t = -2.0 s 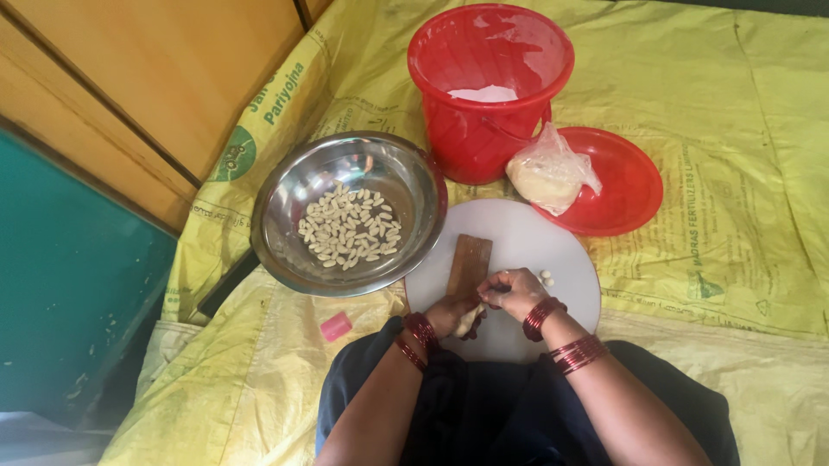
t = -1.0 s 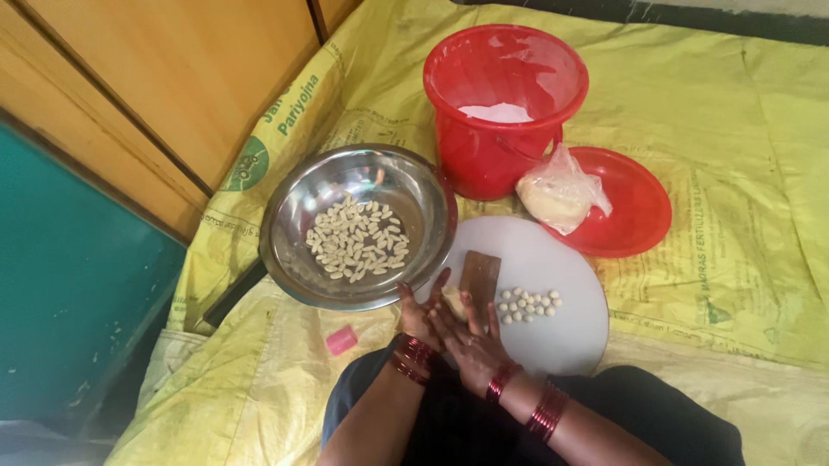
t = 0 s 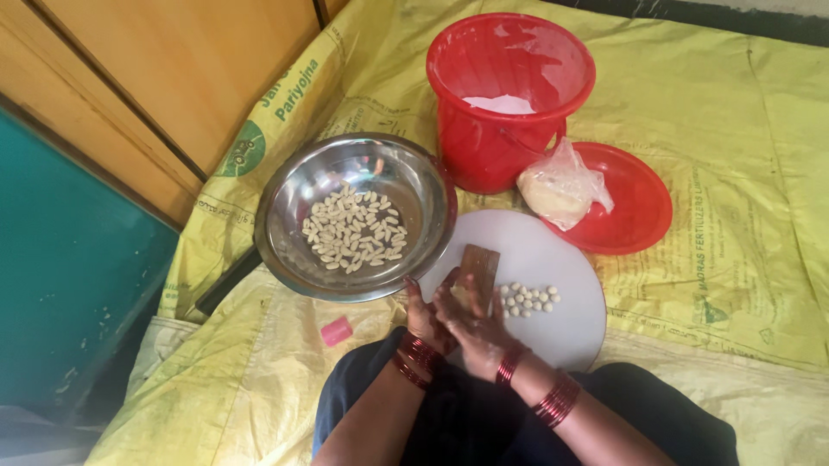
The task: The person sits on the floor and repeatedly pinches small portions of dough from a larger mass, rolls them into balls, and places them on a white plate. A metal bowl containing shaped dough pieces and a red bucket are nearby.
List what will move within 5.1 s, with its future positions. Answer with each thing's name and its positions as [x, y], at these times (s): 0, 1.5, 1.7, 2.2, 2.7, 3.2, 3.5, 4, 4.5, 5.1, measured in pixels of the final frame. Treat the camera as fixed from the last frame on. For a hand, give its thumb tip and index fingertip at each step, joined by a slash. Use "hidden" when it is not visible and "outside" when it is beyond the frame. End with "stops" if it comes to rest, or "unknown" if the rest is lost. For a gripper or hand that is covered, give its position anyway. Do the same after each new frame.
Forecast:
large dough lump: hidden hidden [455, 294] [456, 328] [455, 329] [457, 331] [448, 323] [442, 324] [444, 320] [447, 320]
small dough ball: hidden hidden [438, 325] [485, 310] [484, 311] [486, 313] [501, 301] [546, 292] hidden hidden
left hand: [400, 279]/[456, 268] [390, 280]/[416, 263] [393, 280]/[416, 264] [474, 312]/[477, 310] [470, 308]/[476, 309] [476, 312]/[476, 315] [462, 298]/[467, 301] [453, 299]/[453, 306] [459, 303]/[460, 299] [446, 285]/[458, 299]
right hand: [470, 343]/[437, 293] [457, 344]/[432, 303] [441, 338]/[433, 313] [480, 317]/[474, 276] [480, 317]/[476, 273] [478, 323]/[468, 275] [508, 296]/[507, 276] [552, 289]/[549, 284] [527, 309]/[534, 303] [488, 289]/[489, 280]

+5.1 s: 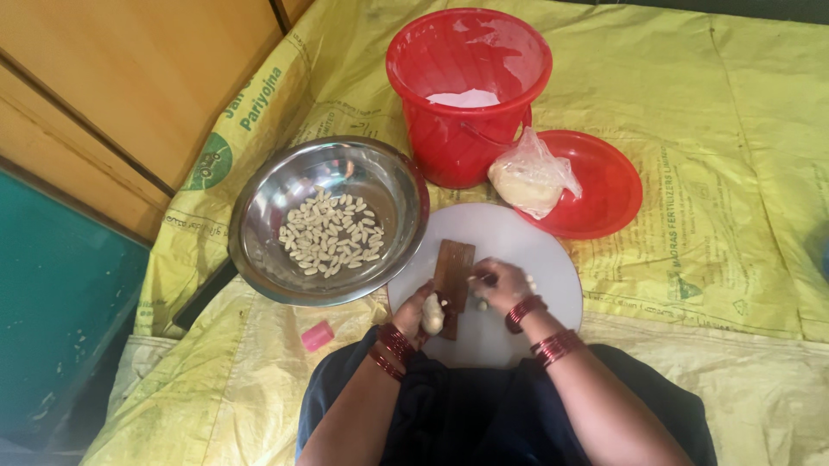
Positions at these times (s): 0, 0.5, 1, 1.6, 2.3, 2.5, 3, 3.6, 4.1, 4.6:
large dough lump: [433, 315] [434, 315] [436, 310] [433, 289] [443, 291] [437, 289] [427, 287] [438, 288] [427, 294] [450, 312]
small dough ball: hidden hidden [461, 287] hidden hidden hidden hidden hidden [486, 292] [496, 284]
left hand: [429, 281]/[443, 293] [422, 270]/[455, 297] [407, 271]/[456, 281] [368, 274]/[426, 258] [384, 276]/[442, 265] [364, 276]/[415, 255] [358, 276]/[408, 256] [370, 280]/[420, 268] [416, 271]/[430, 272] [456, 308]/[459, 289]
right hand: [471, 281]/[471, 272] [452, 310]/[449, 300] [470, 272]/[458, 279] [423, 332]/[405, 314] [448, 333]/[415, 284] [448, 354]/[408, 310] [452, 353]/[410, 308] [458, 331]/[418, 290] [486, 296]/[487, 289] [490, 296]/[488, 281]

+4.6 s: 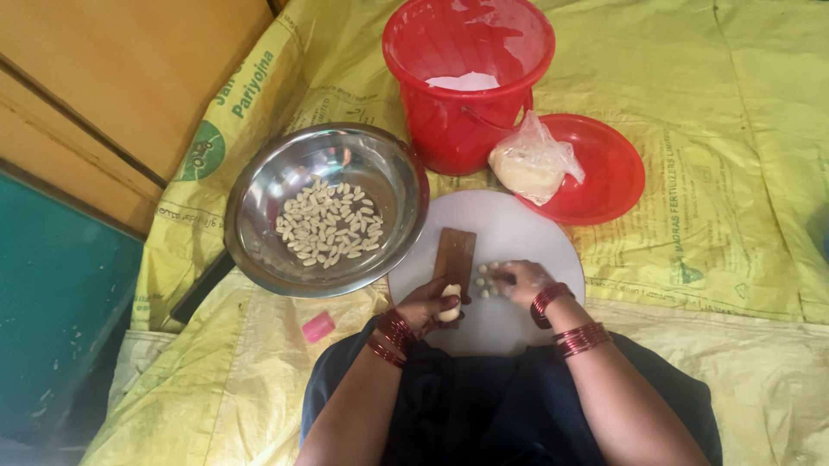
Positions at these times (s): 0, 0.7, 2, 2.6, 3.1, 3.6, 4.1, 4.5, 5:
large dough lump: [449, 303] [444, 323] [444, 308] [419, 279] [421, 277] [420, 277] [426, 278] [418, 278] [427, 294]
small dough ball: hidden hidden [470, 274] hidden hidden hidden hidden hidden [420, 304]
left hand: [455, 300]/[458, 280] [454, 299]/[467, 308] [453, 286]/[463, 286] [356, 266]/[408, 251] [351, 265]/[395, 242] [355, 264]/[410, 250] [360, 264]/[392, 244] [352, 263]/[410, 244] [374, 267]/[412, 259]
right hand: [489, 287]/[487, 272] [462, 317]/[462, 299] [474, 273]/[472, 265] [418, 322]/[400, 307] [435, 330]/[405, 303] [437, 343]/[400, 305] [451, 332]/[412, 292] [450, 342]/[409, 306] [419, 312]/[418, 297]

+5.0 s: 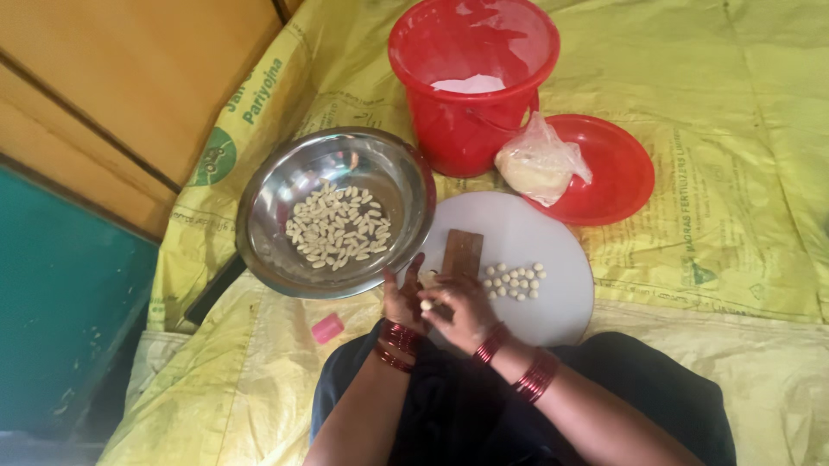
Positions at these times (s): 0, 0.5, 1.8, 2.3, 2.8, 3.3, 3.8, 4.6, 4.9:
large dough lump: [433, 294] [442, 310] [444, 311] [445, 306] [443, 320] [463, 300] [457, 313] stops
small dough ball: [426, 304] [460, 287] [537, 267] stops
left hand: [380, 268]/[419, 259] [456, 287]/[462, 288] [452, 290]/[457, 287] [450, 294]/[460, 276] [444, 278]/[478, 293] [458, 291]/[472, 293] [460, 292]/[472, 302] [449, 273]/[468, 302] [472, 297]/[470, 306]
right hand: [425, 313]/[425, 297] [456, 297]/[458, 281] [537, 266]/[543, 270] [535, 260]/[532, 260] [457, 317]/[461, 303] [476, 284]/[470, 278] [470, 300]/[471, 290] [468, 304]/[465, 288] [474, 293]/[475, 285]

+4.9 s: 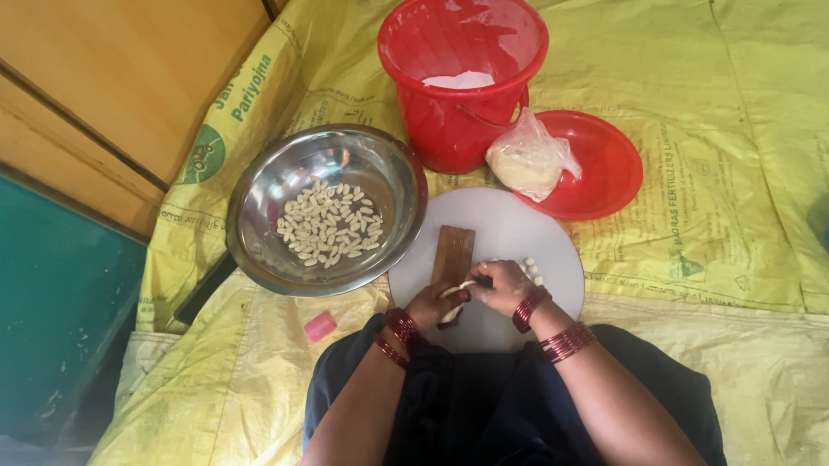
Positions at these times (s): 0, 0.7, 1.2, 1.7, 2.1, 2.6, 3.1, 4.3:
large dough lump: [451, 307] [436, 290] [437, 278] [434, 277] [427, 274] [433, 276] [425, 274] [449, 300]
small dough ball: hidden [438, 285] [427, 293] [416, 301] [413, 301] [416, 302] [413, 306] [529, 262]
left hand: [467, 293]/[465, 302] [396, 261]/[436, 261] [380, 263]/[430, 252] [373, 265]/[425, 250] [363, 275]/[386, 258] [372, 271]/[421, 255] [365, 267]/[391, 246] [457, 298]/[461, 280]
right hand: [469, 289]/[470, 281] [443, 286]/[440, 276] [439, 316]/[415, 274] [450, 322]/[414, 279] [454, 321]/[414, 284] [454, 320]/[412, 285] [422, 320]/[408, 282] [527, 263]/[526, 254]

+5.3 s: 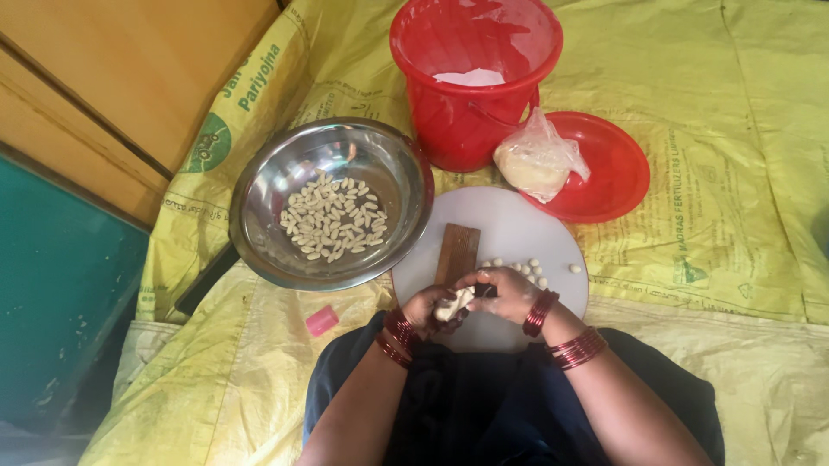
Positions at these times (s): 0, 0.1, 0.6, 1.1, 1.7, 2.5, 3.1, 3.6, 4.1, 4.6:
large dough lump: [452, 306] [450, 305] [459, 285] [448, 281] [434, 275] [419, 273] [441, 276] [438, 275] [424, 273] [429, 291]
small dough ball: hidden hidden hidden [475, 278] hidden hidden hidden hidden [424, 302] hidden
left hand: [453, 292]/[466, 303] [447, 288]/[463, 302] [465, 284]/[465, 279] [442, 276]/[445, 257] [370, 271]/[391, 249] [359, 266]/[407, 246] [381, 267]/[431, 254] [377, 265]/[431, 249] [380, 258]/[412, 251] [433, 273]/[436, 272]
right hand: [471, 306]/[460, 286] [467, 303]/[462, 287] [469, 280]/[474, 275] [480, 277]/[475, 280] [442, 339]/[418, 286] [454, 363]/[414, 307] [459, 328]/[422, 284] [453, 338]/[415, 296] [429, 310]/[427, 295] [557, 261]/[552, 255]

